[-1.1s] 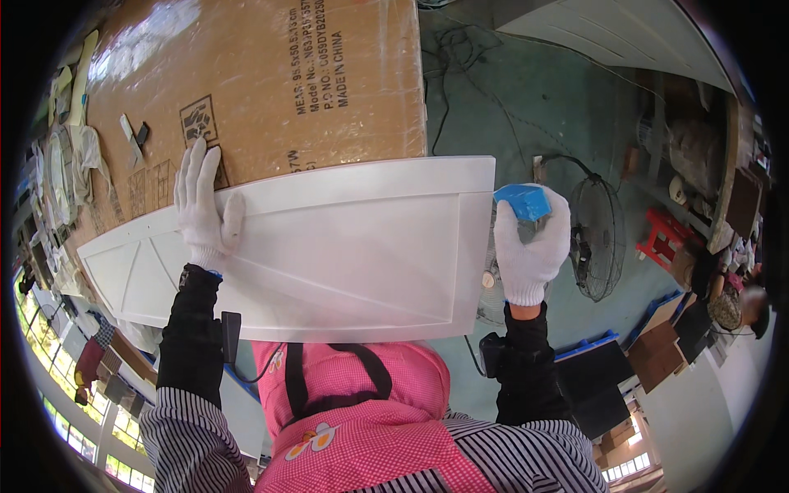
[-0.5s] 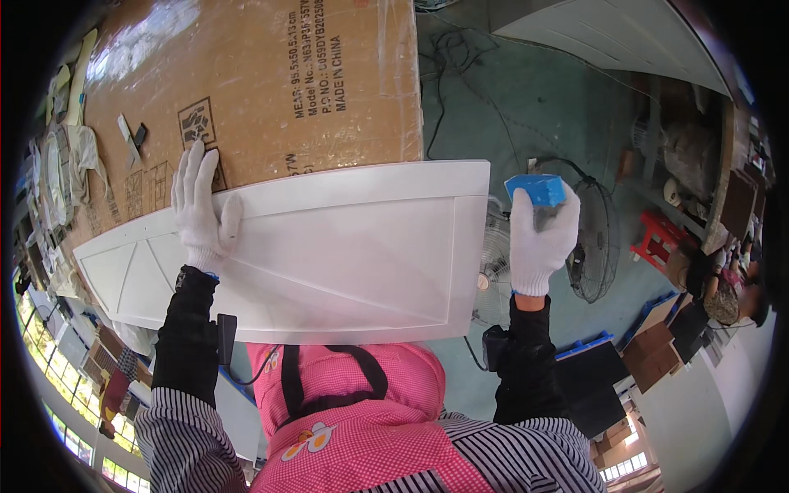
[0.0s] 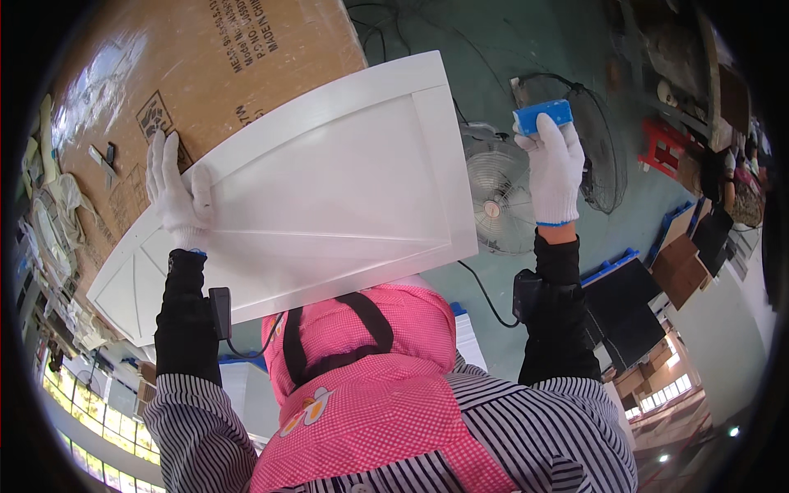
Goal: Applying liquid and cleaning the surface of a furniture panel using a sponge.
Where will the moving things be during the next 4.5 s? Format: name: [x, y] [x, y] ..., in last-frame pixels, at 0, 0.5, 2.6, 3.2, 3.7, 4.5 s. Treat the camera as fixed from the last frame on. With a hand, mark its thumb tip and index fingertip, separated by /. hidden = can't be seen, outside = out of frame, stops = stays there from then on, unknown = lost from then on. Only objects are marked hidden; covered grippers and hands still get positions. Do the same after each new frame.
white furniture door panel: [271, 212] [227, 245] [213, 263] [260, 231] [263, 227] [225, 258]
blue sponge block: [542, 117] [430, 276] [308, 417] [490, 285] [445, 148] [408, 227]
left hand: [198, 164]/[172, 132] [212, 159]/[183, 136] [230, 326]/[231, 314] [193, 200]/[167, 163] [198, 202]/[177, 160] [222, 189]/[196, 147]
right hand: [543, 120]/[540, 112] [443, 272]/[436, 259] [319, 421]/[307, 402] [478, 279]/[499, 261] [452, 153]/[453, 118] [434, 221]/[424, 193]

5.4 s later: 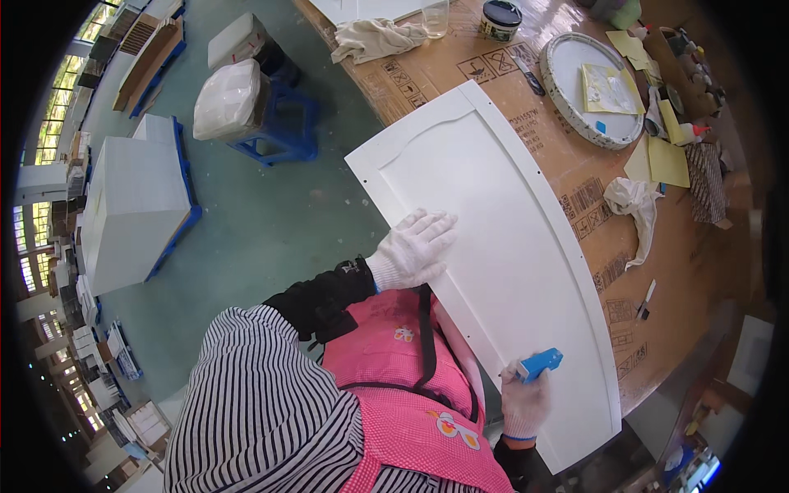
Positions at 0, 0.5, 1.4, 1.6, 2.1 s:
white furniture door panel: [512, 253] [493, 250] [496, 258] [501, 263] [472, 267]
blue sponge block: [540, 364] [574, 262] [605, 122] stops
left hand: [441, 265]/[454, 230] [445, 253]/[460, 224] [425, 256]/[419, 273] [426, 254]/[422, 258] [381, 278]/[385, 280]
right hand: [550, 369]/[540, 355] [581, 274]/[580, 261] [608, 179]/[619, 183] [601, 279]/[604, 282] [580, 357]/[599, 363]

